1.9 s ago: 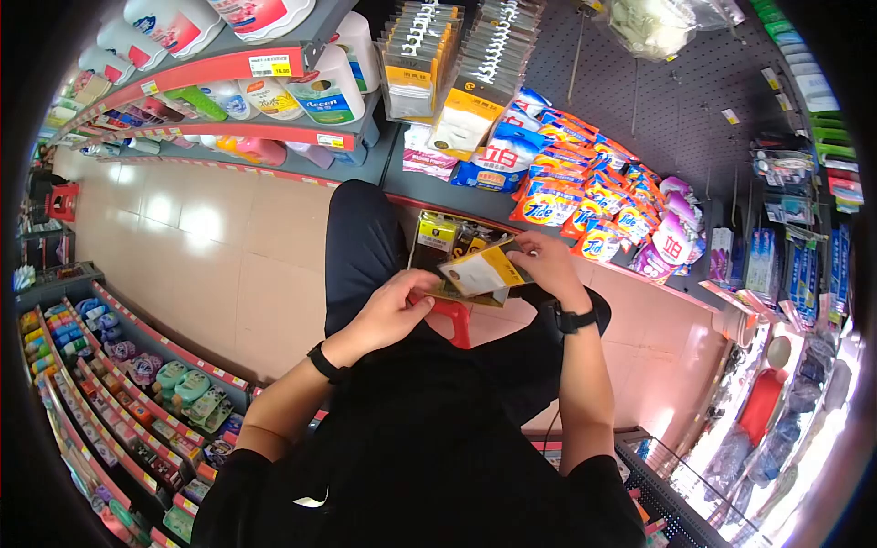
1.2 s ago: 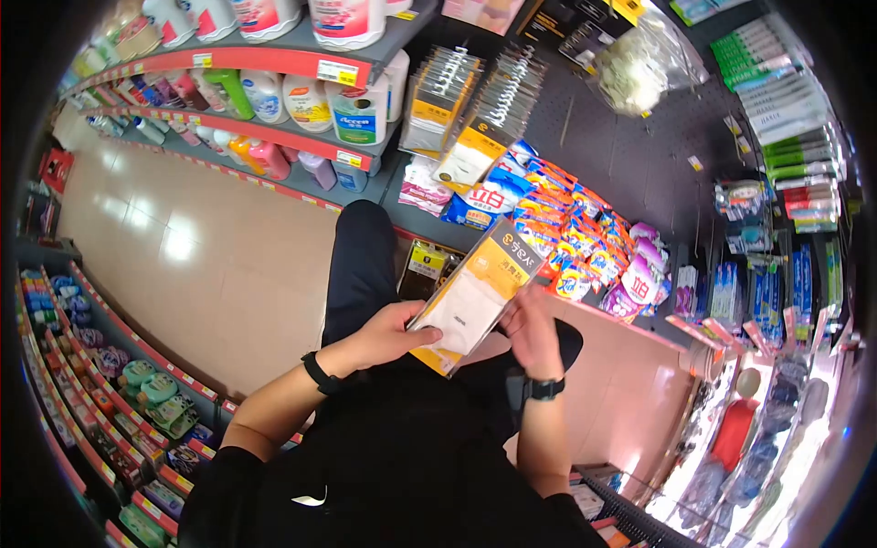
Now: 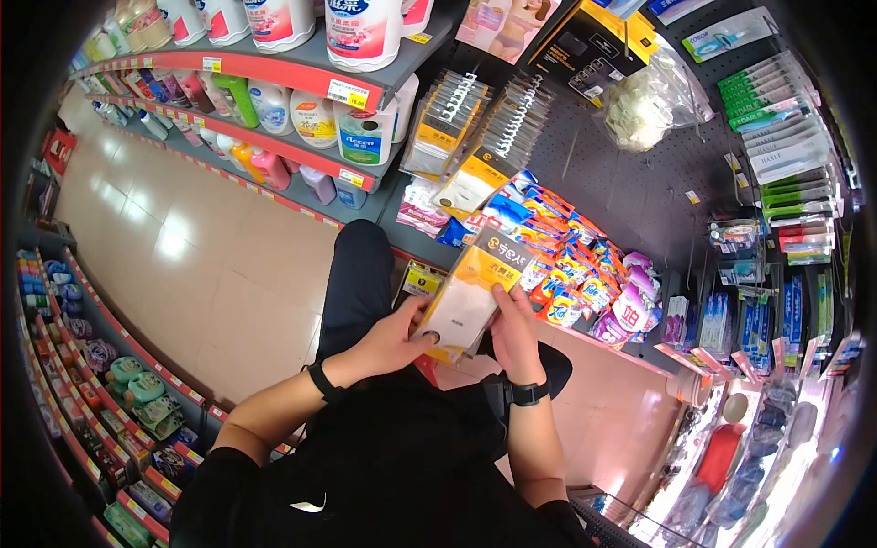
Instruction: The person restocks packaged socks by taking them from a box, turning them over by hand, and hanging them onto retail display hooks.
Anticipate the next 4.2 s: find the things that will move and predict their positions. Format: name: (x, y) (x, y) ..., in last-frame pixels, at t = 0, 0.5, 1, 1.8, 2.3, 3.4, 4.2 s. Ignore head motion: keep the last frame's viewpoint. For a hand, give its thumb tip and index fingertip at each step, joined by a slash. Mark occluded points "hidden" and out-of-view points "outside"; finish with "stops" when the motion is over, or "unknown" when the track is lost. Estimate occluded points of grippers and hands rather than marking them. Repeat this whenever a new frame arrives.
white socks in orange and grey packet: (471, 295) (477, 229) (475, 210) (476, 208) (479, 204) (527, 208) (536, 195)
left hand: (433, 340)/(433, 303) (462, 241)/(477, 206) (462, 222)/(473, 189) (481, 188)/(490, 150) (484, 185)/(495, 152) (517, 234)/(527, 212) (428, 342)/(436, 339)
right hand: (499, 287)/(491, 270) (503, 208)/(491, 203) (497, 192)/(490, 186) (498, 186)/(494, 175) (501, 190)/(496, 179) (546, 207)/(541, 203) (465, 324)/(458, 325)

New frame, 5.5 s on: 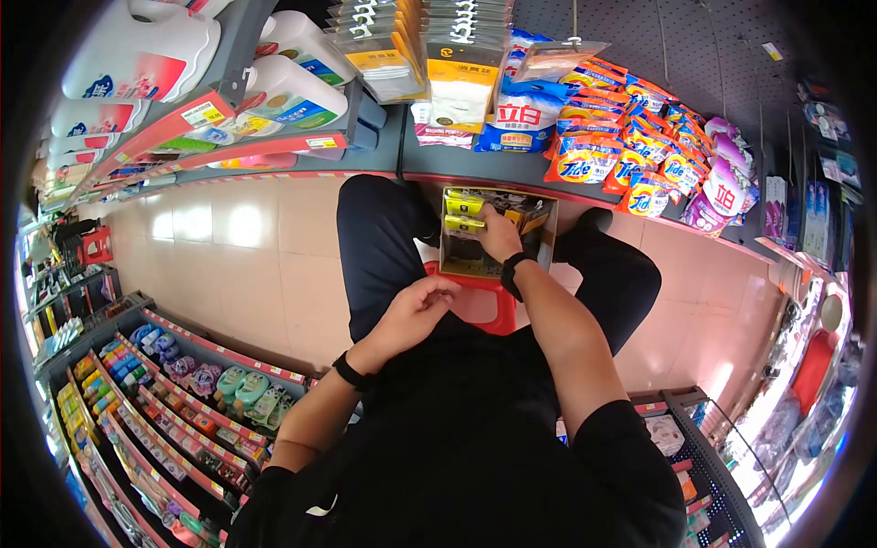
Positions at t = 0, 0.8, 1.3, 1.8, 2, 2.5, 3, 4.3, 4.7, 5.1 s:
black socks in yellow packet: (463, 238) (534, 334) (540, 349) (585, 387) (594, 408) (595, 406) (598, 409) (593, 409) (577, 376) (579, 336)
left hand: (449, 299)/(456, 291) (475, 378)/(486, 345) (490, 395)/(495, 379) (507, 459)/(544, 435) (507, 454)/(533, 437) (501, 448)/(519, 440) (499, 449)/(518, 438) (499, 443)/(514, 436) (504, 426)/(522, 404) (530, 401)/(532, 371)
right hand: (480, 228)/(483, 216) (609, 268)/(594, 249) (582, 323)/(572, 295) (603, 333)/(563, 301) (617, 332)/(563, 303) (619, 341)/(559, 298) (622, 352)/(558, 306) (625, 346)/(556, 312) (586, 324)/(553, 303) (596, 318)/(586, 298)

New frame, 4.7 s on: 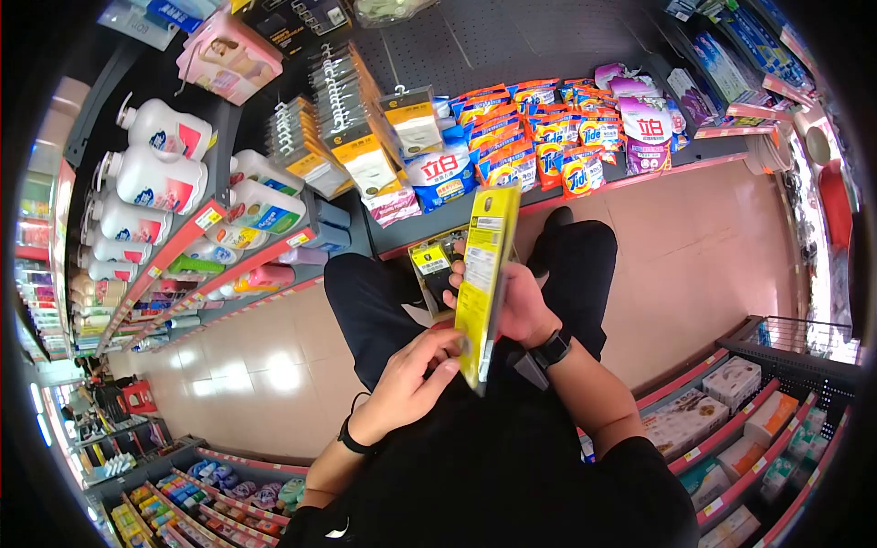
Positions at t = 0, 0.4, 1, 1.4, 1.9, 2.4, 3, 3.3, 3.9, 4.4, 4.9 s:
black socks in yellow packet: (486, 285) (481, 262) (483, 220) (450, 197) (449, 207) (445, 204) (453, 194) (459, 191) (464, 187) (465, 190) (457, 190)
left hand: (456, 363)/(461, 335) (476, 337)/(468, 312) (485, 281)/(476, 260) (478, 255)/(468, 236) (483, 250)/(482, 245) (486, 243)/(484, 241) (488, 232)/(483, 228) (490, 234)/(486, 230) (493, 235)/(489, 229) (494, 233)/(491, 228) (497, 228)/(495, 227)
right hand: (488, 252)/(455, 251) (505, 249)/(488, 240) (510, 201)/(495, 197) (463, 171)/(456, 172) (458, 186)/(450, 187) (456, 183)/(448, 185) (458, 171)/(447, 176) (465, 166)/(452, 171) (474, 162)/(458, 167) (472, 165)/(458, 170) (464, 169)/(455, 172)

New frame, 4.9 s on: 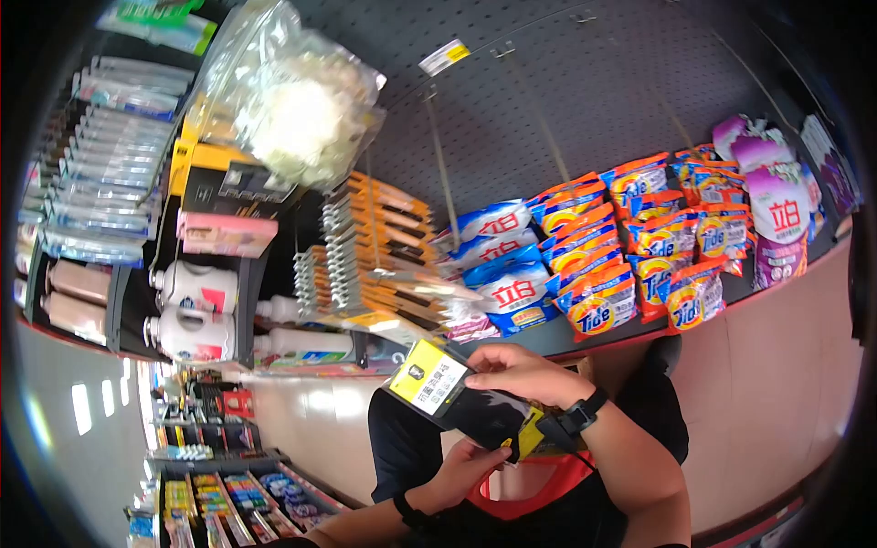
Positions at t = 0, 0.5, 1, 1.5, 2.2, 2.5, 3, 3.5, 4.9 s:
black socks in yellow packet: (463, 400) (457, 406) (464, 395) (474, 387) (476, 387) (477, 387) (475, 387) (475, 389) (433, 389)
left hand: (507, 449)/(513, 439) (481, 460)/(487, 443) (479, 446)/(486, 426) (484, 438)/(494, 423) (487, 436)/(496, 422) (487, 436)/(496, 423) (487, 436)/(496, 422) (490, 438)/(500, 425) (470, 446)/(471, 425)
right hand: (468, 382)/(466, 375) (457, 385)/(458, 379) (470, 382)/(472, 375) (479, 379)/(481, 363) (482, 380)/(484, 366) (483, 381)/(485, 368) (483, 380)/(486, 367) (483, 383)/(485, 370) (478, 398)/(471, 385)

